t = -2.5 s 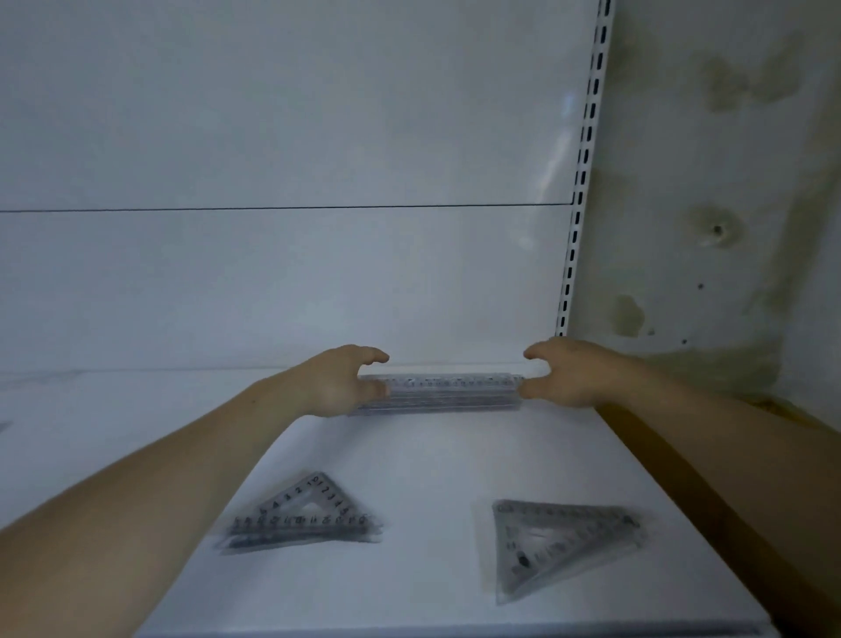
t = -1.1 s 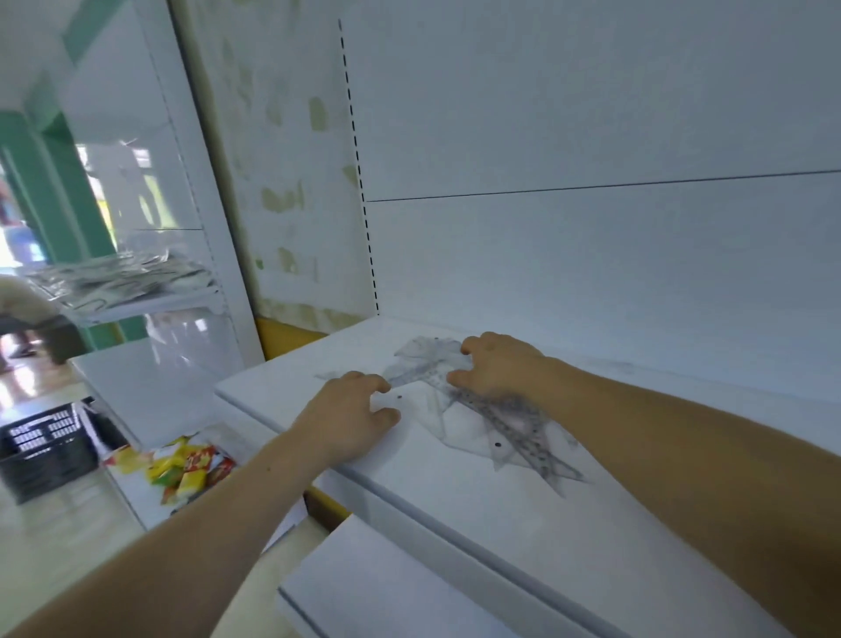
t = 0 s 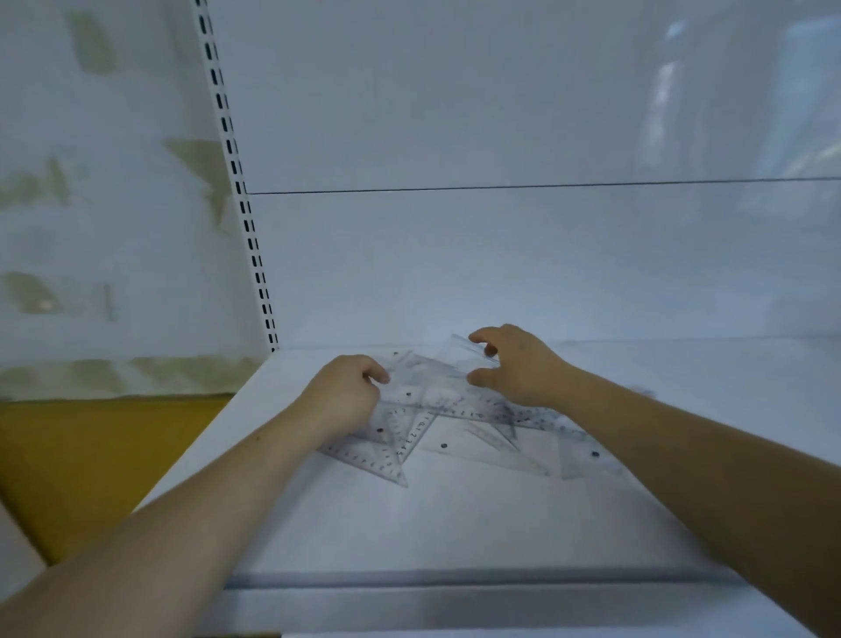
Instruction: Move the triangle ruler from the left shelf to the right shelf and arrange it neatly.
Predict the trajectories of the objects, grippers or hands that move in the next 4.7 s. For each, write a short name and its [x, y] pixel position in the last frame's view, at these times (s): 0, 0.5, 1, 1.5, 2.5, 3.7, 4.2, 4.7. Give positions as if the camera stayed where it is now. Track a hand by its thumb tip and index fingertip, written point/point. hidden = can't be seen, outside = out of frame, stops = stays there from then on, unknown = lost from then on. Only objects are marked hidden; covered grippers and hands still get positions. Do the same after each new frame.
clear triangle ruler: [401, 385] [436, 372] [567, 393] outside outside outside outside outside
clear triangle ruler: [467, 358] [497, 344] [623, 384] outside outside outside outside outside
left hand: [362, 385]/[391, 378] [395, 372]/[414, 339] [572, 413]/[556, 351] outside outside outside outside outside
right hand: [465, 373]/[468, 334] [509, 355]/[506, 311] [643, 417]/[653, 358] outside outside outside outside outside

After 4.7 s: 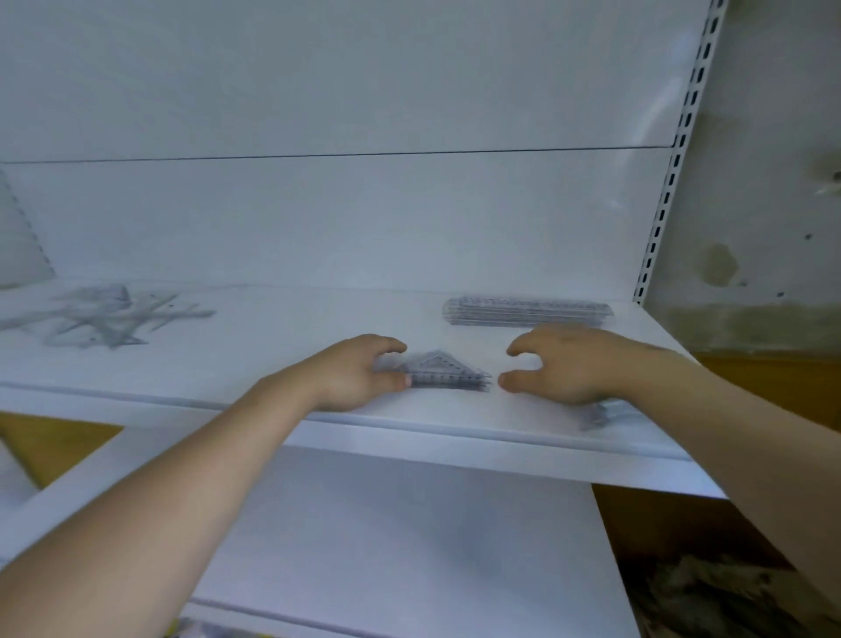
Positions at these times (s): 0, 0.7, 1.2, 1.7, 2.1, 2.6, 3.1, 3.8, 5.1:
clear triangle ruler: hidden hidden hidden hidden [47, 294] [31, 273] [32, 270] [14, 267] [248, 531]
clear triangle ruler: hidden hidden hidden hidden [103, 279] [117, 275] [89, 267] [46, 221] outside
left hand: [411, 375]/[407, 342] [82, 357]/[90, 332] [22, 324]/[11, 306] [49, 311]/[59, 303] [45, 302]/[68, 305] [18, 273]/[36, 277] [37, 280]/[48, 266] [22, 282]/[29, 250] [262, 544]/[315, 447]
right hand: [491, 376]/[500, 345] [149, 335]/[183, 311] [85, 301]/[132, 285] [111, 295]/[138, 293] [101, 287]/[114, 284] [126, 276]/[124, 279] [75, 274]/[107, 255] [35, 229]/[64, 199] outside/[366, 614]

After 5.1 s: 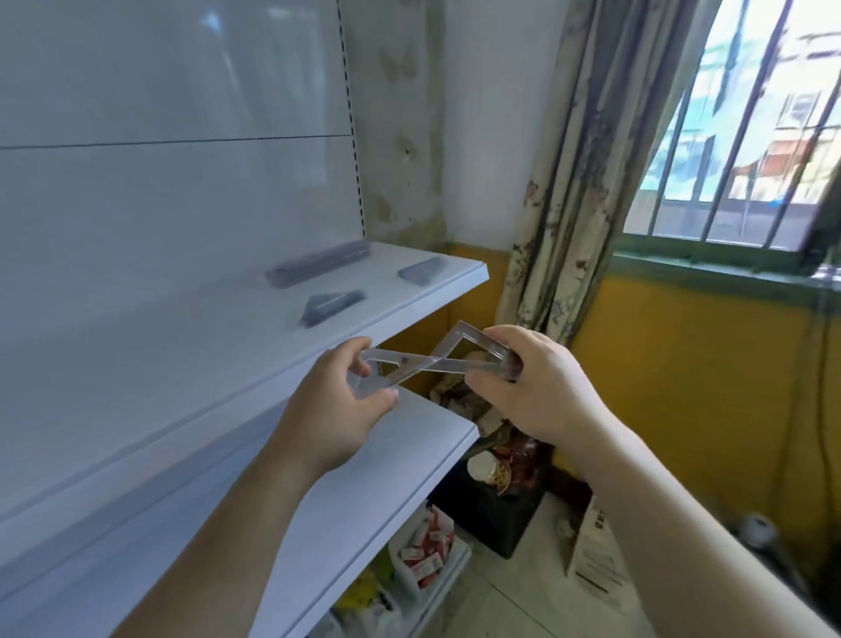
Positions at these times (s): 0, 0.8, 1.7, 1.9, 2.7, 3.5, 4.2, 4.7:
clear triangle ruler: [392, 368] [372, 275] [338, 291] [333, 296] [328, 300] hidden hidden hidden
clear triangle ruler: [470, 350] [415, 266] [417, 272] [416, 274] hidden hidden hidden hidden
left hand: [395, 378]/[370, 326] [367, 282]/[345, 251] [333, 303]/[304, 277] [328, 311]/[306, 291] [248, 337]/[212, 307] outside outside outside
right hand: [469, 361]/[474, 327] [419, 272]/[411, 253] [408, 284]/[383, 275] [408, 282]/[385, 276] [289, 286]/[263, 272] outside outside outside

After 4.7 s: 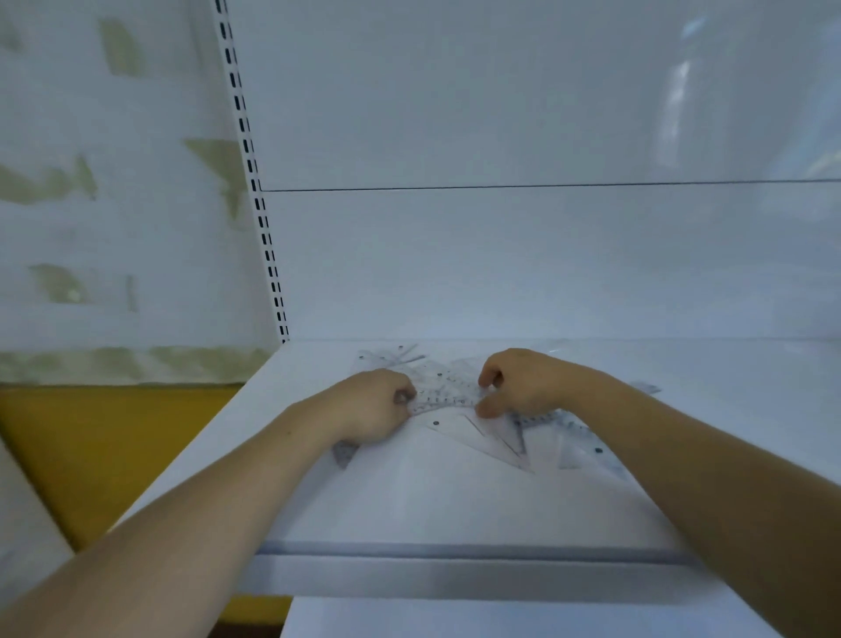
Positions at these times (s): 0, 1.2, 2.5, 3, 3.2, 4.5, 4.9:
clear triangle ruler with black numbers: [434, 396] [445, 369] [438, 356] [440, 329] [475, 327] outside outside
clear triangle ruler: hidden [501, 375] [493, 368] [513, 317] [570, 334] hidden outside
left hand: [408, 404]/[413, 396] [414, 368]/[412, 359] [428, 374]/[417, 324] [432, 348]/[416, 296] [470, 346]/[456, 289] outside outside
right hand: [474, 406]/[485, 386] [495, 357]/[487, 342] [491, 341]/[488, 336] [499, 333]/[516, 270] [555, 343]/[582, 266] unknown

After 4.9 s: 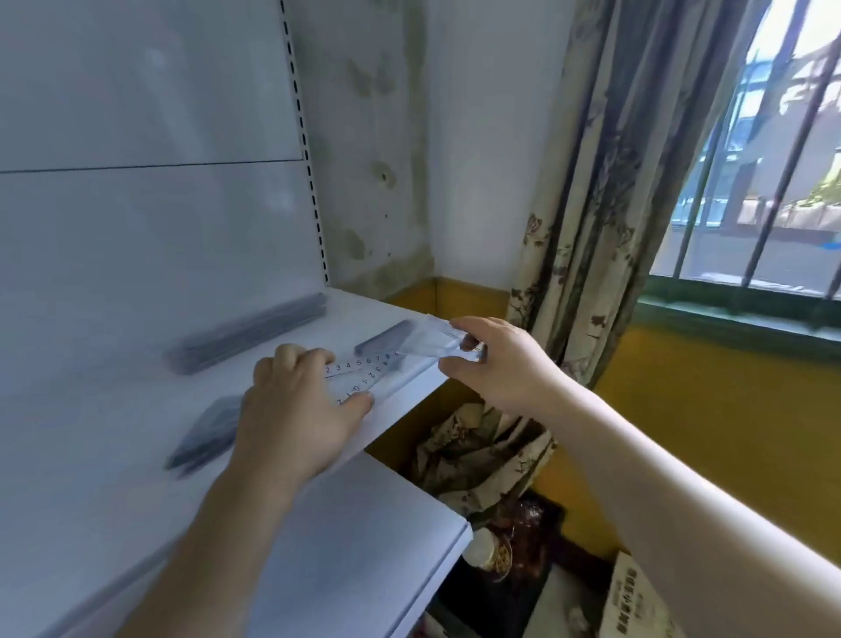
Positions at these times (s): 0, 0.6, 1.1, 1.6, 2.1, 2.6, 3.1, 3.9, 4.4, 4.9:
clear triangle ruler with black numbers: [357, 375] [314, 352] [276, 380] [230, 404] [363, 339] [403, 333] [382, 342] stops
clear triangle ruler: [436, 339] [388, 347] [381, 350] [377, 350] [398, 345] hidden hidden hidden hidden hidden
left hand: [369, 380]/[330, 339] [325, 356]/[272, 330] [287, 393]/[234, 362] [238, 420]/[209, 381] [373, 349]/[335, 320] [403, 339]/[378, 323] [380, 341]/[342, 309] unknown
right hand: [436, 350]/[446, 306] [403, 352]/[368, 332] [379, 375]/[329, 340] [357, 374]/[343, 359] [421, 347]/[398, 301] [427, 341]/[414, 308] [399, 319]/[382, 282] outside unknown

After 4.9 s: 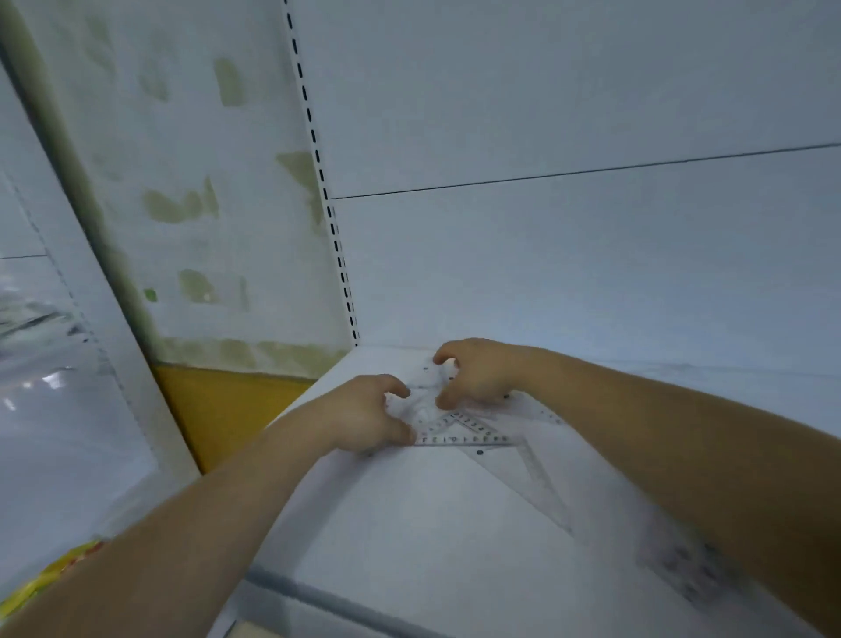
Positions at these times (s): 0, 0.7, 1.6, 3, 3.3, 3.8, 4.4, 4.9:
clear triangle ruler: hidden [437, 369] [434, 367] hidden hidden hidden outside outside
left hand: [417, 434]/[411, 392] [420, 392]/[418, 379] [418, 376]/[424, 339] unknown
right hand: [435, 401]/[434, 359] [546, 373]/[538, 370] [538, 312]/[527, 318] unknown

